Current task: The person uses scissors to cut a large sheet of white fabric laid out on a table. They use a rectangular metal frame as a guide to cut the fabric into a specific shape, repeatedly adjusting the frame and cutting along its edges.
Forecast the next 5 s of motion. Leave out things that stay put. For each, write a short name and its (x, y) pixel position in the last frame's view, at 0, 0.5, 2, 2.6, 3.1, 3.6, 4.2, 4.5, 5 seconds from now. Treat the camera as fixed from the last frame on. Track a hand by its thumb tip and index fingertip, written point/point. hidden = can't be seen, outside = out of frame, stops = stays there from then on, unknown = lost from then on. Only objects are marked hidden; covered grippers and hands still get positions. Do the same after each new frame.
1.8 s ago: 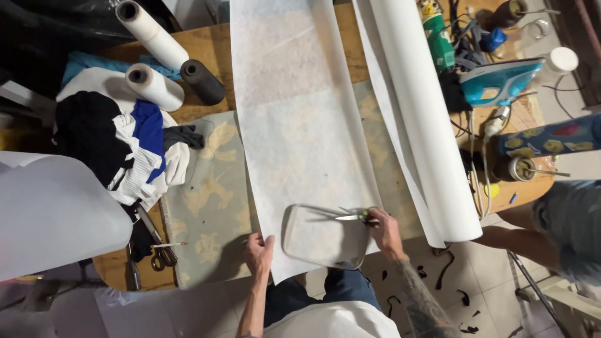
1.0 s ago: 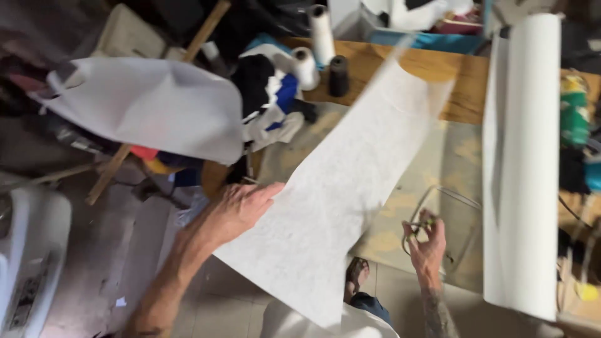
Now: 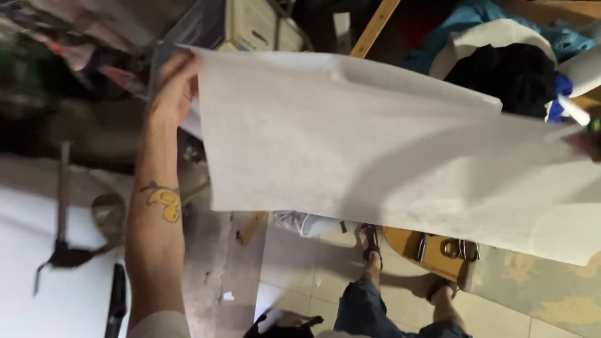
cut strip of white fabric: (385, 155) (343, 126) (308, 127) (516, 160) stops
green-handled scissors: (513, 124) (410, 57) (359, 59) (516, 215) outside outside (508, 280) (425, 251) (597, 269)
rounded rectangular frame: hidden hidden outside outside outside outside outside (511, 250) (496, 225)
left hand: (204, 70)/(204, 64) (210, 102)/(199, 105) (206, 133)/(207, 130) (556, 313)/(559, 316) outside outside (533, 286)/(523, 279) (445, 253)/(439, 250) (511, 247)/(499, 239)

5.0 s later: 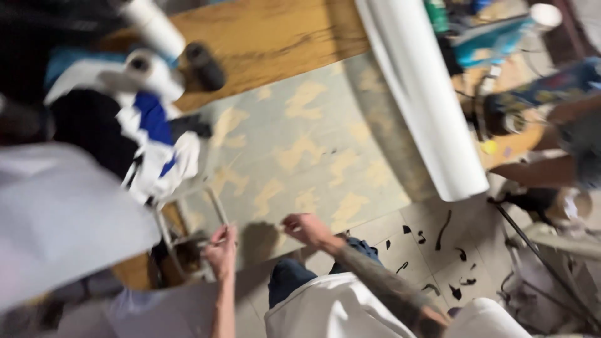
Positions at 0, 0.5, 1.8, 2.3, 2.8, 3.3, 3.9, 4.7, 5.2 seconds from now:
green-handled scissors: (270, 214) (369, 144) (402, 24) (359, 20) (250, 155) (248, 185) (242, 183) (216, 252) (228, 247)
large roll of white fabric: (427, 94) (431, 60) (447, 77) (455, 70) (438, 68) (420, 79) (420, 78) (423, 70) (438, 107)
left hand: (232, 229)/(225, 227) (397, 144)/(376, 140) (431, 31)/(418, 37) (387, 21)/(358, 30) (274, 145)/(250, 160) (259, 173)/(251, 182) (255, 174)/(249, 178) (228, 247)/(215, 248) (232, 246)/(227, 245)
right hand: (285, 231)/(283, 224) (452, 153)/(482, 133) (449, 120)/(431, 139) (447, 118)/(429, 137) (467, 121)/(447, 140) (459, 137)/(447, 144) (457, 137)/(471, 119) (441, 147)/(469, 127) (419, 182)/(421, 170)

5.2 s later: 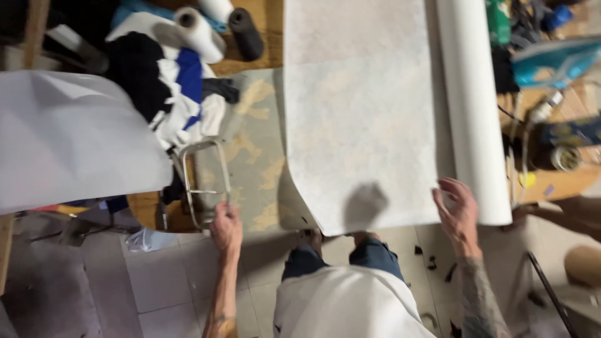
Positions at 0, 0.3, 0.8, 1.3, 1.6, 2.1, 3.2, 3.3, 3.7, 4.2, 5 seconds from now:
green-handled scissors: (228, 208) (313, 221) (333, 175) (350, 96) (259, 132) (296, 204) (313, 214) (309, 214) (311, 214) (314, 215) (290, 111)
rounded rectangular frame: (207, 183) (312, 180) (381, 180) (377, 187) (362, 186) (356, 183) (355, 187) (352, 187) (352, 187) (354, 188) (353, 183)
small white pencil: (205, 192) (259, 162) (355, 109) (365, 89) (307, 116) (209, 162) stops
left hand: (232, 209)/(228, 207) (306, 236)/(310, 222) (337, 179)/(339, 166) (348, 95)/(350, 92) (267, 136)/(265, 133) (305, 206)/(293, 202) (319, 216)/(311, 209) (316, 215)/(308, 210) (317, 216)/(308, 210) (319, 217)/(312, 211) (289, 110)/(292, 98)
right hand: (431, 191)/(438, 181) (418, 176)/(401, 168) (414, 186)/(416, 175) (417, 206)/(422, 195) (404, 201)/(408, 190) (393, 197)/(402, 188) (389, 198)/(393, 188) (387, 198)/(390, 188) (386, 199)/(390, 188) (387, 198)/(392, 188) (392, 195)/(394, 190)

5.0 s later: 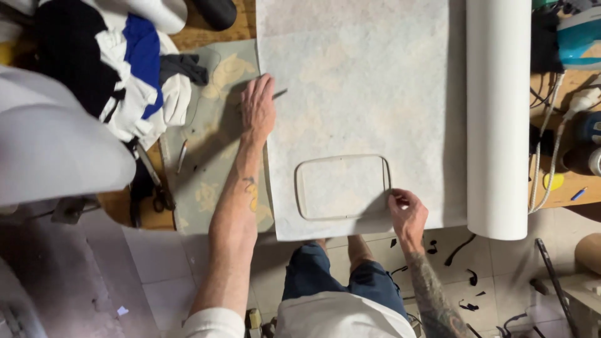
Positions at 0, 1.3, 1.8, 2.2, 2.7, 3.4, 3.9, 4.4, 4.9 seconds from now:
green-handled scissors: (272, 97) (262, 103) (262, 99) (260, 94) (265, 99) (284, 219) (294, 219) (379, 261) (416, 261)
rounded rectangular frame: (343, 187) outside outside (336, 3) (345, 121) (342, 188) stops
left hand: (270, 95)/(274, 80) (262, 96)/(265, 73) (259, 96)/(264, 70) (254, 85)/(262, 66) (262, 87)/(267, 72) (293, 223)/(287, 201) (300, 225)/(294, 208) (378, 229)/(394, 236) (426, 262)/(418, 247)
right hand: (389, 197)/(393, 192) outside outside (389, 7)/outside (396, 130)/(399, 121) (392, 206)/(395, 198) (389, 207)/(391, 200) (397, 269)/(387, 265) (439, 284)/(437, 275)

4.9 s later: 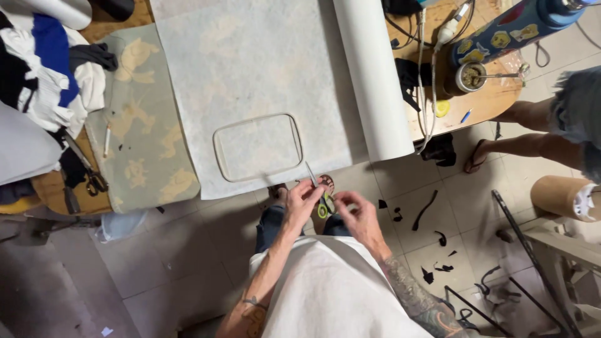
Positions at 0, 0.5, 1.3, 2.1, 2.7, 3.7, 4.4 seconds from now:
green-handled scissors: (318, 192) (346, 212) (337, 194) (337, 185) (337, 184) (337, 184) (334, 174)
left hand: (325, 189)/(321, 180) (328, 181)/(326, 183) (329, 168)/(323, 172) stops
right hand: (333, 204)/(334, 198) (338, 220)/(343, 222) (331, 205)/(337, 212) (332, 196)/(338, 203) (334, 197)/(341, 205) (334, 197)/(339, 204) (331, 188)/(337, 196)

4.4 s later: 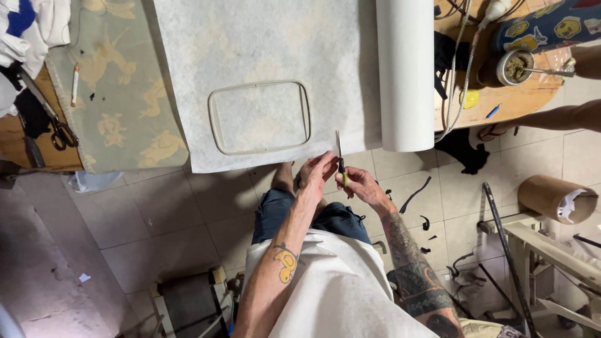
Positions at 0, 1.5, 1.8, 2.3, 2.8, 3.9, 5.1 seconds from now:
green-handled scissors: (341, 161) (335, 68) (334, 43) (333, 15) outside outside outside
left hand: (335, 152)/(329, 156) (257, 96)/(232, 75) (249, 87)/(226, 67) (204, 7)/outside (203, 5)/outside stops
right hand: (335, 177)/(341, 186) (329, 81)/(335, 94) (327, 58)/(333, 72) (325, 29)/(333, 43) outside/(329, 8) outside outside

